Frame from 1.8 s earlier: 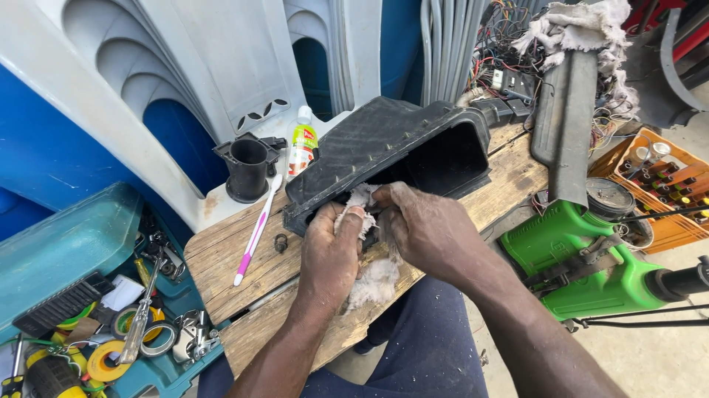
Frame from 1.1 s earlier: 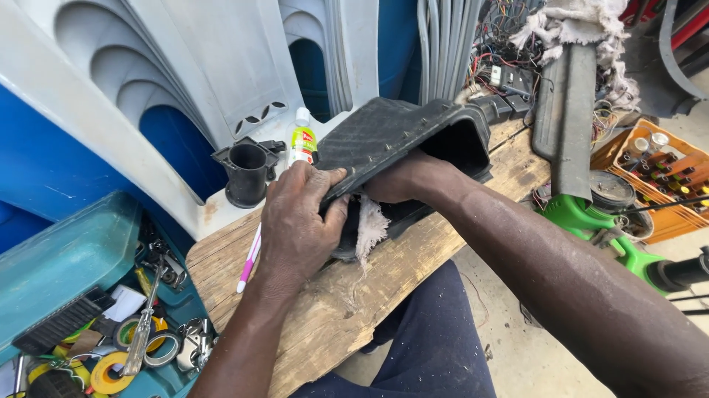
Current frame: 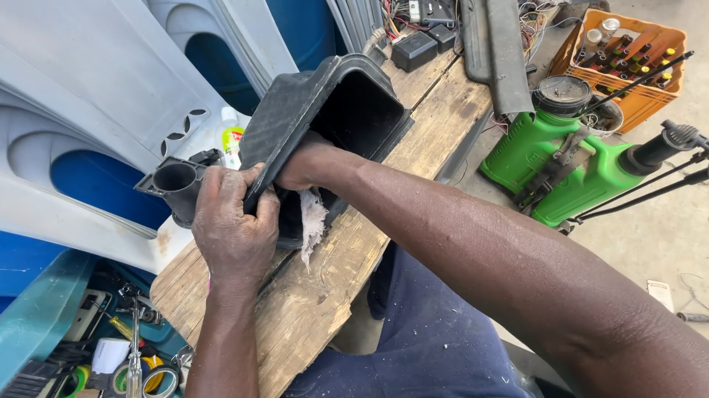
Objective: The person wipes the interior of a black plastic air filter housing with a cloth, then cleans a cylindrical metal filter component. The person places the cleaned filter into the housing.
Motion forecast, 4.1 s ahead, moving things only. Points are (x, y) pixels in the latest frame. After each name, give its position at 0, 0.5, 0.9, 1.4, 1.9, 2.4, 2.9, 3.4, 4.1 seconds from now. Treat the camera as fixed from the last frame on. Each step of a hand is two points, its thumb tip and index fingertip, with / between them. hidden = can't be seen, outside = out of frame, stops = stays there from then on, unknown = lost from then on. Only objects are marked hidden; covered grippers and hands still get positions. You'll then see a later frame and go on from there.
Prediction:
black plastic air filter housing: (316, 133) (315, 152) (316, 129) (317, 140) (304, 149) (304, 154) (303, 151) (308, 158) (315, 156)
dirty pale gray cloth: (311, 221) (373, 208) (301, 211) (292, 232) (311, 180) (302, 181) (294, 181) (319, 208) hidden
left hand: (263, 180)/(261, 176) (263, 197)/(260, 184) (262, 193)/(260, 181) (264, 201)/(257, 179) (258, 204)/(251, 182) (250, 203)/(249, 189) (252, 203)/(250, 189) (251, 208)/(250, 192) (263, 209)/(257, 191)
right hand: (313, 189)/(318, 206) (371, 168)/(357, 193) (307, 150)/(304, 166) (297, 236)/(302, 226) (321, 168)/(331, 174) (297, 154)/(310, 161) (311, 169)/(319, 167) (333, 189)/(336, 188) (290, 147)/(277, 139)

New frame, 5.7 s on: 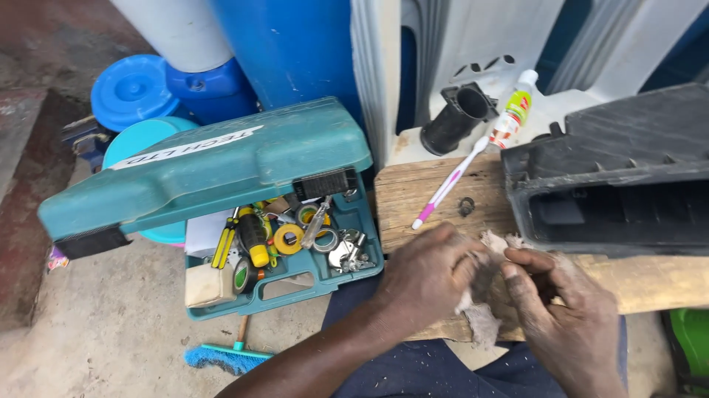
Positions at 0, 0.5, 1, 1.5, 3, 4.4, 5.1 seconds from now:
black plastic air filter housing: (626, 177) (626, 177) (626, 177) (626, 177) (626, 177) (687, 146) (692, 145)
dirty pale gray cloth: (485, 285) (496, 264) (496, 264) (496, 264) (610, 203) (613, 192) (609, 194)
clear-handled screwdriver: (318, 219) (318, 219) (315, 193) (564, 308) (655, 240) hidden hidden
left hand: (476, 258)/(485, 248) (318, 207)/(320, 207) (310, 218)/(292, 226) (533, 337)/(496, 314) (610, 231)/(582, 171) (589, 166)/(679, 112) (583, 166)/(675, 112)
right hand: (525, 269)/(526, 254) (559, 285)/(563, 275) (537, 300)/(531, 289) (560, 329)/(489, 297) (657, 280)/(655, 252) (687, 180)/(658, 199) (686, 183)/(662, 201)

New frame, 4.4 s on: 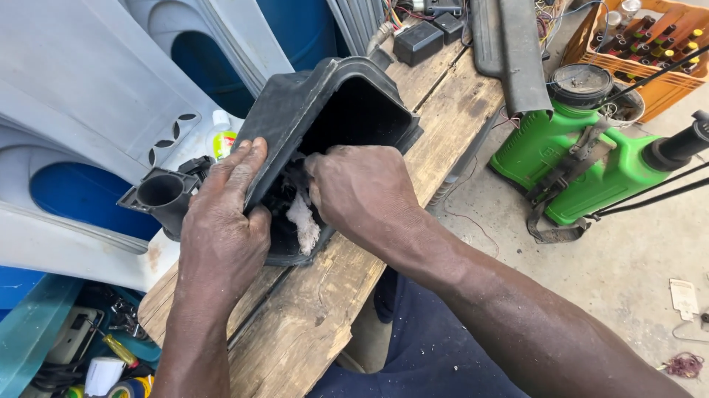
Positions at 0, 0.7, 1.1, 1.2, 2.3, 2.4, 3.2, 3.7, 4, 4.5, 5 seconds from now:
dirty pale gray cloth: (299, 208) (300, 210) (299, 207) (299, 203) (293, 204) (293, 199) (297, 206) (299, 211) (289, 211) (290, 210) (283, 227)
right hand: (321, 171)/(326, 190) (325, 171)/(331, 189) (326, 180)/(329, 189) (321, 187)/(328, 195) (322, 194)/(317, 199) (311, 203)/(315, 211) (297, 203)/(306, 204) (329, 200)/(326, 202) (310, 179)/(328, 205) (317, 187)/(323, 199) (297, 201)/(305, 205)

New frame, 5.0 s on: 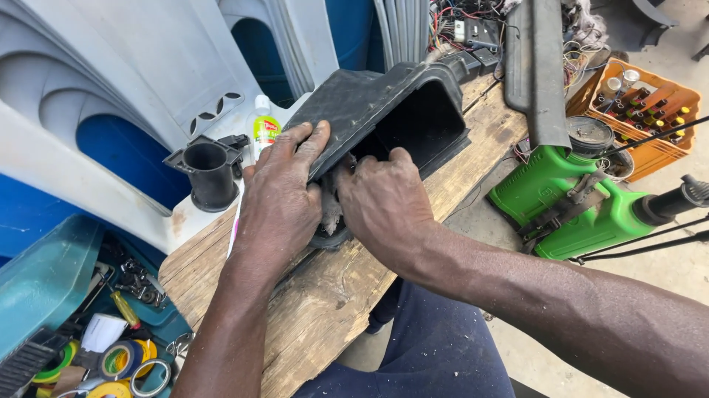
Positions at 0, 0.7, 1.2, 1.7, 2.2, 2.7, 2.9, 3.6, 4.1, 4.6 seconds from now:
black plastic air filter housing: (377, 135) (376, 139) (365, 134) (367, 133) (378, 129) (391, 139) (393, 139) (389, 142) (385, 144) (383, 142)
dirty pale gray cloth: (330, 205) (336, 197) (330, 186) (323, 217) (341, 158) (351, 167) (356, 168) (347, 213) (344, 178) (329, 198)
left hand: (306, 191)/(326, 123) (303, 194)/(323, 124) (301, 191)/(322, 123) (300, 187)/(321, 126) (299, 187)/(320, 124) (306, 192)/(334, 130) (309, 192)/(334, 131) (297, 197)/(326, 127) (303, 196)/(326, 132) (293, 204)/(318, 131)
right hand: (351, 182)/(356, 187) (376, 219)/(362, 200) (370, 207)/(358, 207) (327, 207)/(329, 198) (319, 201)/(327, 207) (326, 206)/(332, 219) (329, 201)/(336, 215) (335, 281)/(315, 277) (343, 216)/(332, 217) (374, 221)/(353, 239)

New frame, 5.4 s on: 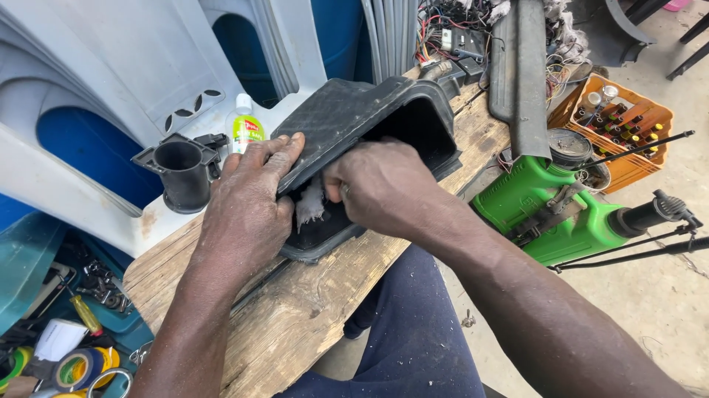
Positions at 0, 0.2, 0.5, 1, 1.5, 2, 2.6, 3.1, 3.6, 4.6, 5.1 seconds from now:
black plastic air filter housing: (360, 146) (372, 149) (362, 145) (365, 142) (356, 146) (358, 146) (357, 142) (353, 146) (355, 147) (344, 154) (348, 153)
dirty pale gray cloth: (310, 202) (309, 205) (307, 209) (316, 185) (319, 186) (326, 175) (359, 139) (360, 140) (349, 149) hidden hidden
clear-handled screwdriver: hidden (321, 215) (333, 197) (341, 205) (349, 213) (357, 221) (328, 190) (319, 203) (310, 216) (358, 179) (374, 179)
right hand: (357, 194)/(333, 207) (330, 219)/(310, 234) (348, 203)/(328, 219) (347, 228)/(332, 239) (385, 189)/(362, 199) (371, 217)/(353, 230) (338, 196)/(320, 216) (326, 202)/(322, 212) (321, 215)/(306, 227) (380, 184)/(353, 196) (386, 192)/(360, 209)

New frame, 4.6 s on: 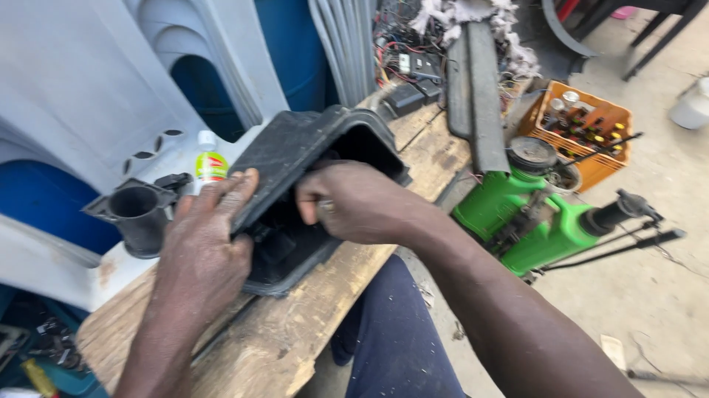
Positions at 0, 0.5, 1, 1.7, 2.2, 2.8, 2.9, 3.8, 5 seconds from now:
black plastic air filter housing: (310, 182) (314, 181) (304, 186) (301, 187) (295, 191) (293, 187) (287, 192) (285, 191) (300, 190)
dirty pale gray cloth: hidden hidden (311, 200) (313, 187) (312, 191) (307, 184) (302, 191) (308, 200) (287, 222)
clear-handled screwdriver: (325, 206) (340, 205) (375, 223) hidden hidden hidden hidden hidden hidden
left hand: (239, 245)/(257, 169) (237, 245)/(254, 171) (231, 243)/(249, 170) (225, 246)/(242, 173) (228, 247)/(245, 176) (231, 246)/(244, 173) (226, 247)/(241, 176) (227, 245)/(239, 177) (234, 248)/(246, 177)
right hand: (346, 209)/(321, 224) (353, 217)/(328, 236) (367, 234)/(356, 251) (344, 177)/(349, 187) (334, 174)/(328, 172) (321, 180)/(325, 194) (328, 174)/(340, 204) (346, 183)/(356, 205) (319, 186)/(331, 220)

